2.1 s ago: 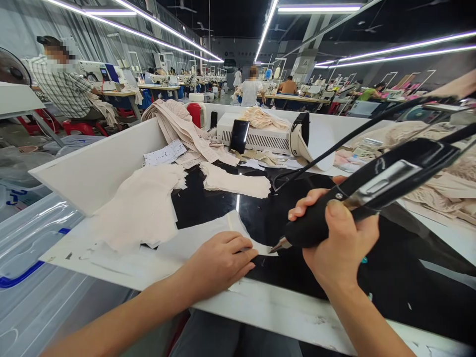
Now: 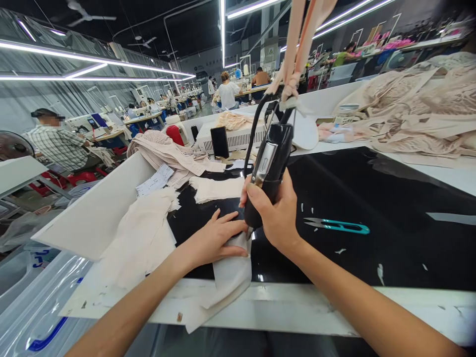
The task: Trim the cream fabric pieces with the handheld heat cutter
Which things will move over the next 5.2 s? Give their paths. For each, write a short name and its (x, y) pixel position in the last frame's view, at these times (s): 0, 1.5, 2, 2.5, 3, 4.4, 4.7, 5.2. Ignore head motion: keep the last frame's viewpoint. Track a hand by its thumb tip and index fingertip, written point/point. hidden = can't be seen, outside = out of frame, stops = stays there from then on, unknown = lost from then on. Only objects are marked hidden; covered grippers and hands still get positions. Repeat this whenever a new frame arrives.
black handheld heat cutter: (268, 171) (277, 175) (277, 179) (286, 176) (289, 183) (257, 164) (250, 165) (251, 168)
cream fabric piece: (228, 275) (227, 275) (229, 275) (233, 275) (229, 265) (231, 276) stops
left hand: (247, 256)/(247, 239) (246, 256)/(247, 241) (246, 257)/(248, 240) (235, 265)/(237, 263) (214, 245)/(232, 245) (230, 247)/(237, 247) stops
right hand: (242, 182)/(254, 179) (248, 186)/(261, 185) (248, 193)/(257, 189) (254, 191)/(265, 186) (255, 196)/(267, 182) (230, 176)/(247, 172) (224, 177)/(242, 174) (225, 181)/(240, 177)

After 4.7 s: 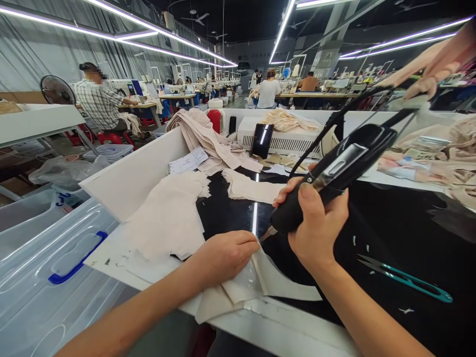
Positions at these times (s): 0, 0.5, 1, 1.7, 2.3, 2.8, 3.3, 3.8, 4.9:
black handheld heat cutter: (333, 175) (331, 178) (345, 185) (369, 191) (345, 190) (355, 192) (431, 215) (436, 229) (367, 195)
cream fabric piece: (247, 282) (246, 281) (246, 281) (248, 282) (248, 281) (248, 281) (257, 280) (250, 270) (246, 256)
left hand: (252, 251)/(258, 254) (252, 251)/(258, 254) (252, 251)/(258, 253) (261, 257)/(260, 259) (255, 263)/(260, 265) (254, 263)/(261, 265) (262, 264)/(267, 265) (264, 276)/(266, 277) (273, 287)/(276, 279)
right hand: (296, 179)/(306, 181) (293, 183)/(303, 184) (306, 192)/(314, 189) (325, 198)/(332, 195) (306, 198)/(315, 195) (310, 198)/(318, 198) (358, 222)/(381, 205) (362, 234)/(382, 212) (323, 210)/(330, 208)

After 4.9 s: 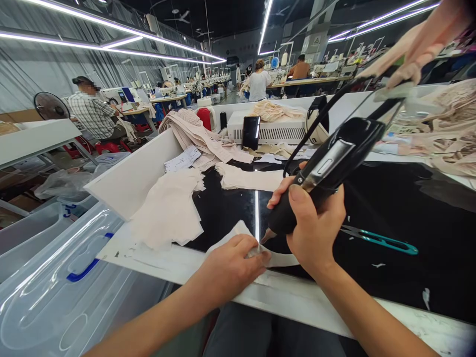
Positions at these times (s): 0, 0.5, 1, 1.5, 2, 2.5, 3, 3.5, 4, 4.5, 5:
black handheld heat cutter: (327, 169) (332, 172) (369, 174) (380, 185) (366, 177) (345, 178) (356, 167) (437, 136) stops
cream fabric piece: (239, 238) (237, 235) (239, 235) (243, 239) (241, 236) (239, 234) (251, 256) (254, 252) (247, 224) (250, 172) (247, 180)
left hand: (264, 260)/(267, 255) (262, 261)/(264, 254) (260, 262)/(261, 256) (273, 266)/(269, 260) (264, 263)/(268, 259) (264, 264)/(269, 256) (248, 241)/(256, 242) (244, 236)/(244, 244) (243, 184)/(248, 180) (236, 155)/(231, 153) unknown
right hand: (286, 184)/(299, 184) (291, 186)/(304, 183) (312, 185)/(328, 178) (309, 198)/(332, 193) (309, 190)/(322, 188) (296, 188)/(309, 187) (303, 182)/(318, 184) (351, 214)/(401, 203) (249, 219)/(237, 220) (268, 163)/(263, 164) (257, 175)/(261, 173)

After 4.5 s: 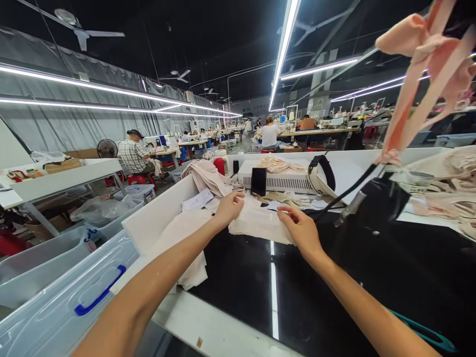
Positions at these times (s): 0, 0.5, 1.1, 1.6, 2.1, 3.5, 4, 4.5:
cream fabric piece: (177, 241) (177, 241) (177, 241) (174, 254) (171, 257) (186, 310) (199, 297) (228, 259)
right hand: (277, 212)/(274, 212) (269, 220)/(273, 219) (265, 238)/(257, 239) (253, 271)/(247, 273) (252, 275)/(247, 277) unknown

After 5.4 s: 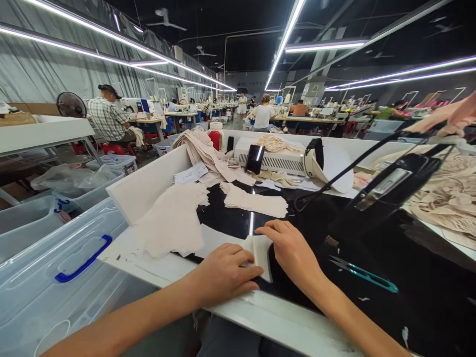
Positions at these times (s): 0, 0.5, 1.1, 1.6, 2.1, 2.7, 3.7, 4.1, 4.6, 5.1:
black handheld heat cutter: (383, 193) (383, 193) (383, 193) (394, 203) (360, 229) (339, 226) (337, 228) (332, 229) stops
left hand: (259, 287)/(260, 273) (226, 248)/(234, 248) (260, 281)/(253, 280) (267, 274)/(261, 280) (269, 274)/(267, 280) (273, 270)/(269, 274) (266, 283)/(269, 278) (267, 284)/(267, 274) (266, 285)/(267, 274) (264, 282)/(266, 278)
right hand: (280, 237)/(255, 232) (283, 275)/(258, 275) (356, 245)/(468, 204) (339, 207)/(367, 195) (316, 231)/(323, 230) (306, 228)/(331, 210) (302, 226)/(333, 214) stops

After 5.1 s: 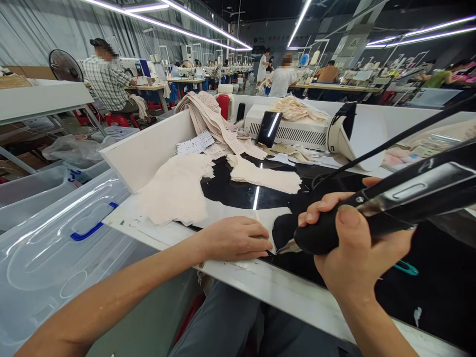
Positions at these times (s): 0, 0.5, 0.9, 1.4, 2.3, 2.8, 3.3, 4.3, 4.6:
black handheld heat cutter: (396, 196) (393, 194) (389, 192) (389, 193) (387, 193) (396, 198) (439, 180) (385, 174) (377, 174)
cream fabric piece: (242, 213) (241, 213) (241, 214) (242, 214) (241, 214) (241, 215) (238, 227) (227, 226) (227, 227)
left hand: (266, 253)/(268, 250) (266, 253)/(268, 250) (268, 255)/(269, 251) (269, 255)/(270, 251) (268, 254)/(273, 248) (265, 251)/(268, 250) (260, 268)/(265, 265) (277, 239)/(280, 233) (277, 239)/(282, 233)
right hand: (328, 199)/(366, 187) (327, 198)/(361, 191) (327, 193)/(356, 194) (325, 196)/(360, 201) (321, 195)/(355, 195) (324, 198)/(363, 187) (367, 176)/(398, 184) (336, 170)/(358, 181) (331, 172)/(355, 178)

